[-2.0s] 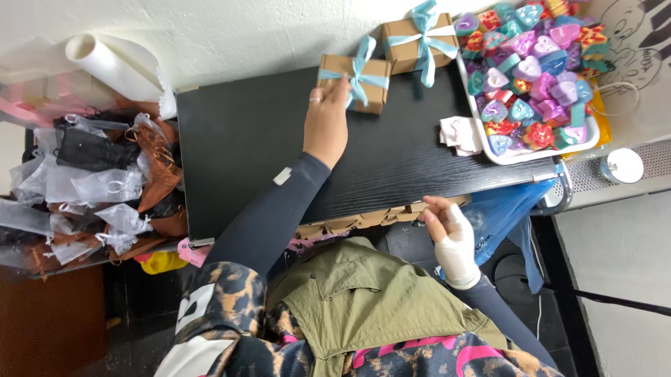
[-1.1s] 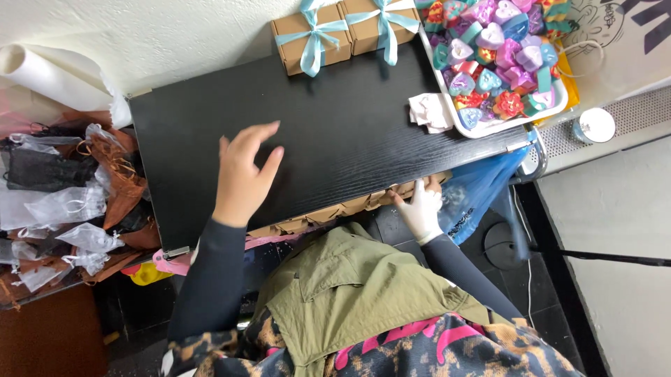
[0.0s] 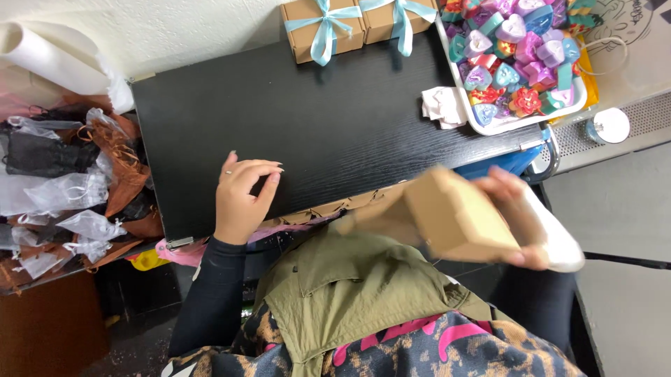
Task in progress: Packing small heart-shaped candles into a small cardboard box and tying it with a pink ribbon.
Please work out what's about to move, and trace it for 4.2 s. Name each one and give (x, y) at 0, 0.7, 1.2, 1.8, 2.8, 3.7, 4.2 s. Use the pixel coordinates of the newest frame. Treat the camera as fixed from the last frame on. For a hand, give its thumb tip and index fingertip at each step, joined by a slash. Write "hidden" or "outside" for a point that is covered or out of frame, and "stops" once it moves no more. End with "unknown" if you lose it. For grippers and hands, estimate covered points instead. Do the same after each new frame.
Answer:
open small cardboard box: (453, 215) (322, 127) (308, 123) stops
clump of shredded paper filler: hidden hidden hidden hidden (424, 206) (428, 212) (442, 204)
blue plastic bag: (503, 165) (503, 165) (481, 190) (499, 196) (493, 191) stops
left hand: (276, 172)/(275, 173) (336, 199)/(288, 135) (297, 201)/(251, 135) (408, 243)/(413, 228) (411, 230)/(409, 193) (416, 225)/(416, 206) (413, 217)/(412, 215)
right hand: (516, 259)/(491, 176) (393, 212)/(385, 193) (440, 208)/(448, 209) (421, 198)/(414, 198) (433, 204)/(439, 200) (433, 213)/(429, 205) (456, 190)/(445, 193)

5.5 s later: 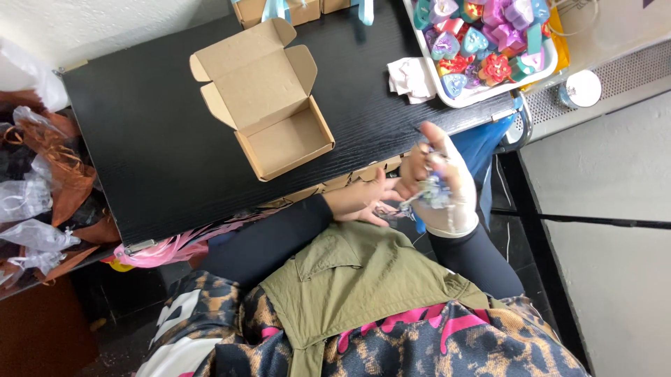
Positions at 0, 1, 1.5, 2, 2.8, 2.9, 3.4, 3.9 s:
clump of shredded paper filler: (433, 190) (315, 169) (265, 148) (268, 139) (272, 142) (276, 143) (286, 145) (290, 139)
left hand: (383, 167)/(407, 181) (311, 164)/(321, 141) (275, 163)/(264, 129) (287, 173)/(268, 166) (289, 178)/(268, 167) (290, 180)/(268, 168) (293, 177)/(270, 164) (307, 179)/(286, 159)
right hand: (438, 163)/(424, 136) (312, 172)/(314, 131) (321, 173)/(318, 155) (288, 177)/(282, 155) (293, 197)/(289, 160) (300, 199)/(294, 154) (314, 185)/(317, 145) (314, 189)/(309, 158)

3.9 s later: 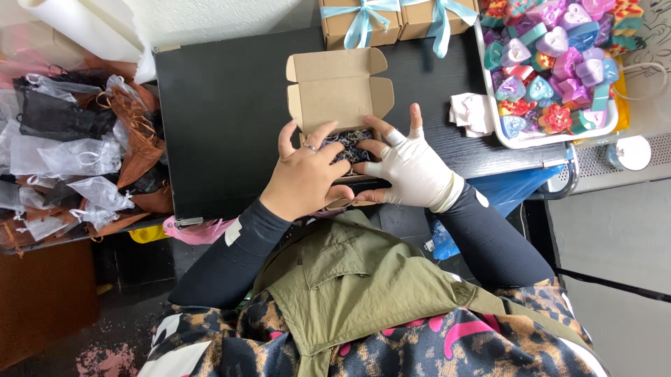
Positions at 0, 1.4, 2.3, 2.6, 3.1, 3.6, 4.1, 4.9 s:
white wiping tissue: (472, 114) (465, 105) hidden hidden hidden hidden hidden (383, 226)
pink square candle: hidden (566, 61) (566, 61) (566, 61) (573, 52) (596, 59) (382, 199) (348, 169)
left hand: (360, 191)/(339, 168) (317, 187)/(300, 151) (324, 181)/(304, 152) (324, 181)/(303, 152) (322, 179)/(301, 151) (307, 178)/(289, 158) (378, 216)/(388, 168) (364, 186)/(335, 158)
right hand: (360, 201)/(360, 171) (445, 130)/(466, 97) (558, 79)/(604, 53) (555, 85)/(590, 66) (555, 79)/(591, 64) (571, 83)/(616, 66) (381, 223)/(393, 178) (393, 219)/(399, 188)

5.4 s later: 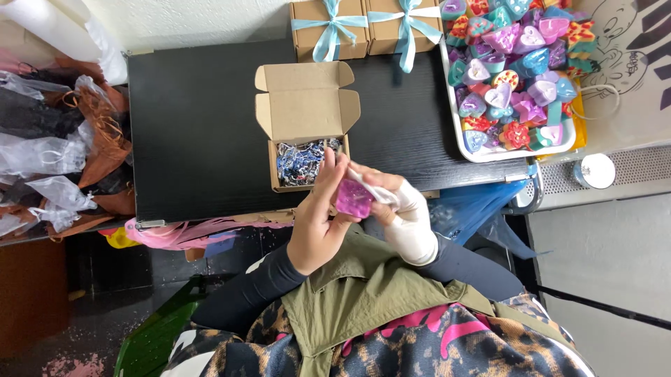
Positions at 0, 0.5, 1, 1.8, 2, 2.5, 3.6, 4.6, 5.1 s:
white wiping tissue: (375, 192) (360, 220) (330, 228) (397, 202) (486, 160) hidden (366, 178) (356, 204) (347, 226)
pink square candle: (353, 198) (339, 216) (307, 174) (287, 172) (246, 156) (234, 158) stops
lavender heart candle: (499, 95) (499, 95) (499, 95) (499, 95) (499, 95) (498, 90) (353, 205) (321, 195) (349, 209)
left hand: (361, 210)/(344, 160) (355, 223)/(341, 191) (288, 193)/(343, 170) (306, 193)/(282, 166) (265, 170)/(235, 154) (262, 171)/(224, 160) (348, 215)/(351, 167) (329, 224)/(331, 175) (354, 227)/(358, 192)
right hand: (376, 202)/(370, 177) (370, 221)/(359, 189) (333, 232)/(327, 222) (417, 181)/(391, 184) (484, 131)/(478, 168) (497, 105)/(502, 80) (373, 180)/(381, 150) (349, 210)/(352, 211) (366, 211)/(335, 174)

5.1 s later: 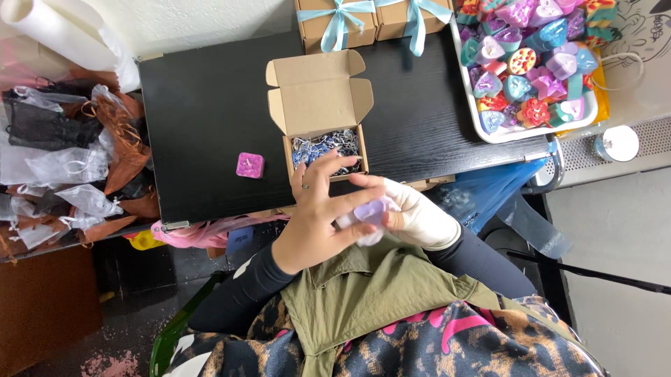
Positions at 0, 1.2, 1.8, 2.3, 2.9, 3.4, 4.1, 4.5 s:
white wiping tissue: (369, 228) hidden (463, 181) (422, 174) (377, 193) (380, 199) (377, 190) (360, 216)
lavender heart candle: (370, 212) (284, 181) (276, 175) stops
lavender heart candle: (562, 65) (582, 69) (424, 193) (366, 203) (353, 185) (351, 196) (344, 201) (366, 209)
left hand: (376, 230)/(379, 194) (287, 194)/(280, 171) (324, 195)/(335, 173) (353, 209)/(368, 188) (349, 203)/(343, 162) (354, 207)/(344, 175) (351, 208)/(335, 187) (365, 219)/(365, 192)
right hand: (388, 213)/(353, 175) (561, 82)/(596, 75) (423, 212)/(417, 173) (397, 197)/(401, 148) (358, 194)/(362, 170) (363, 196)/(367, 178) (382, 180)/(377, 163) (384, 209)/(342, 174)

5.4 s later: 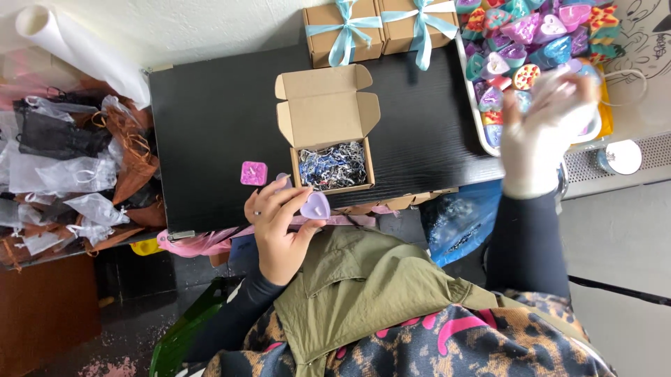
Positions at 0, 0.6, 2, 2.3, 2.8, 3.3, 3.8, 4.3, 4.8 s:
white wiping tissue: (556, 96) (550, 65) stops
lavender heart candle: (315, 206) (233, 201) (261, 185) stops
black organza pouch: (65, 137) (65, 137) (64, 148) (36, 141) (36, 141) (36, 141) (53, 141) (41, 137) (313, 184)
left hand: (328, 222)/(309, 193) (248, 208)/(225, 193) (120, 154)/(108, 153) (107, 153)/(101, 158) (61, 162)/(57, 150) (98, 167)/(85, 170) (90, 144)/(25, 148) (36, 156)/(42, 151) (286, 191)/(283, 198)
right hand: (509, 107)/(567, 81) (497, 102)/(526, 84) (404, 140)/(405, 143) (404, 141)/(405, 143) (404, 142)/(404, 143) (402, 141)/(402, 142) (400, 141)/(401, 142) (405, 139)/(406, 142) (392, 167)/(391, 163)

